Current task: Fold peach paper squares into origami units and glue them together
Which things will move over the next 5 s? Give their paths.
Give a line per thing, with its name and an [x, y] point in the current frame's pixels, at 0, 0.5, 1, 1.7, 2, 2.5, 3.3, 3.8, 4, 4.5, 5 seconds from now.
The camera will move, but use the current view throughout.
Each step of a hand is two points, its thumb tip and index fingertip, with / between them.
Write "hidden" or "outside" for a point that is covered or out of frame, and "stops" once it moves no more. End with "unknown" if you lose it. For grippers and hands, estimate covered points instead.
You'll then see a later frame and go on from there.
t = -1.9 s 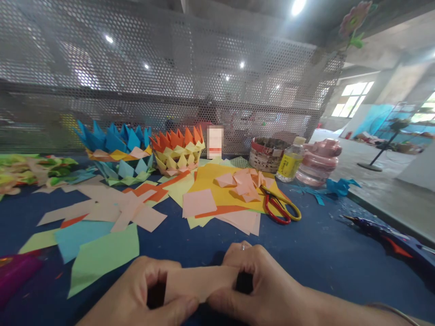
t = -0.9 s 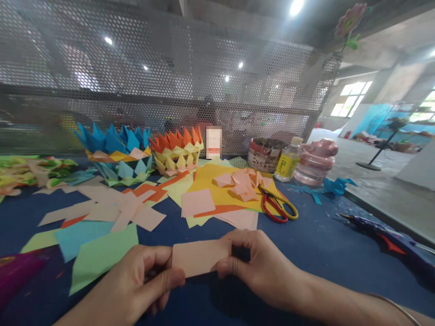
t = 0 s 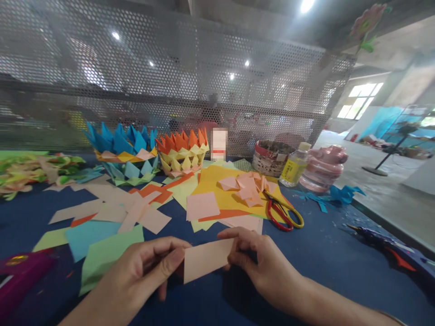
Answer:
peach paper square: [208, 259] [209, 258] [203, 272] [202, 293] [207, 288] [209, 284] [205, 278] stops
left hand: [192, 255]/[191, 263] [189, 252]/[193, 257] [195, 262]/[196, 247] [186, 281]/[200, 245] [187, 274]/[199, 243] [175, 302]/[199, 318] [187, 307]/outside [184, 302]/[199, 314] [186, 305]/[206, 300] [192, 308]/[192, 324] [190, 307]/[197, 320]
right hand: [227, 252]/[214, 239] [228, 249]/[224, 260] [228, 256]/[210, 249] [218, 292]/[209, 306] [226, 278]/[216, 295] [228, 283]/[220, 297] [209, 292]/[216, 301] [210, 288]/[216, 297] [210, 287]/[216, 295] [213, 290]/[217, 290] [223, 290]/[214, 280]

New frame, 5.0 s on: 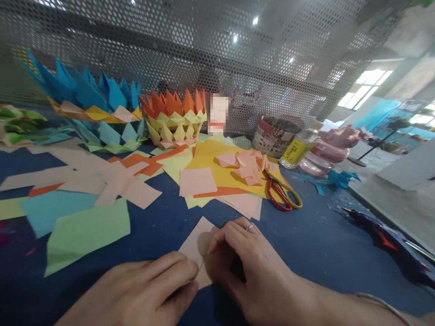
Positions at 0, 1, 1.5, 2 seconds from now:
peach paper square: [203, 253] [200, 257] [201, 273] [199, 272]
left hand: [187, 289]/[192, 295] [142, 271]/[200, 252] [180, 281]/[185, 316] [195, 278]/[192, 296]
right hand: [221, 267]/[213, 259] [239, 271]/[211, 258] [228, 266]/[210, 303] [207, 285]/[213, 281]

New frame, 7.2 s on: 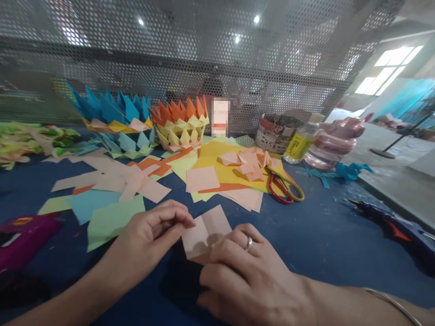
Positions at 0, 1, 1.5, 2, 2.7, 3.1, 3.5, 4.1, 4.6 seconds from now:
peach paper square: [207, 235] [206, 247] [205, 263] [204, 267] [203, 263] stops
left hand: [192, 223]/[192, 229] [174, 247]/[210, 227] [176, 254]/[194, 270] [189, 274]/[196, 298] [197, 262]/[190, 280] [196, 257]/[187, 277] [195, 253]/[201, 255] [182, 293]/[202, 289] [180, 296]/[205, 284]
right hand: [198, 284]/[207, 279] [232, 235]/[227, 253] [231, 253]/[214, 268] [216, 294]/[219, 287] [205, 265]/[213, 272] [204, 268]/[214, 274] [205, 266]/[211, 269] stops

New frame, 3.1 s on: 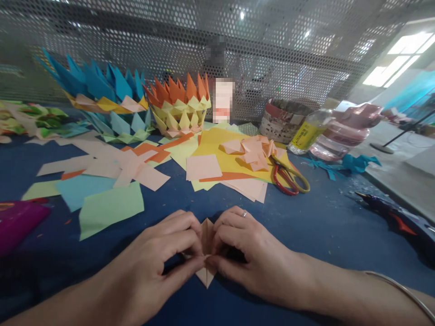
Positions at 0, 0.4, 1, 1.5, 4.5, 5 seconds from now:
left hand: [199, 248]/[190, 268] [198, 244]/[204, 246] [185, 287]/[205, 280] [183, 289]/[208, 275] unknown
right hand: [208, 259]/[219, 266] [209, 257]/[215, 260] [208, 257]/[219, 260] [208, 255]/[217, 260] [227, 241]/[216, 244] [212, 262]/[211, 253]

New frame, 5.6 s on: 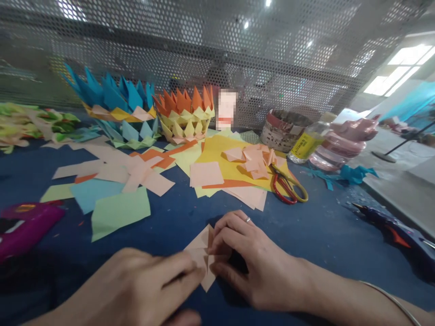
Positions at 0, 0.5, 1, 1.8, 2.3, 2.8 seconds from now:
peach paper square: [207, 256] [208, 258] [206, 255] [211, 249] stops
left hand: [193, 294]/[205, 280] [191, 264]/[210, 268] [189, 260]/[203, 272] [199, 289]/[206, 285] [200, 282]/[218, 269] [204, 281]/[210, 277]
right hand: [215, 264]/[218, 263] [215, 261]/[224, 267] [215, 263]/[222, 268] [221, 254]/[213, 269] [222, 254]/[215, 273] [209, 264]/[220, 262]

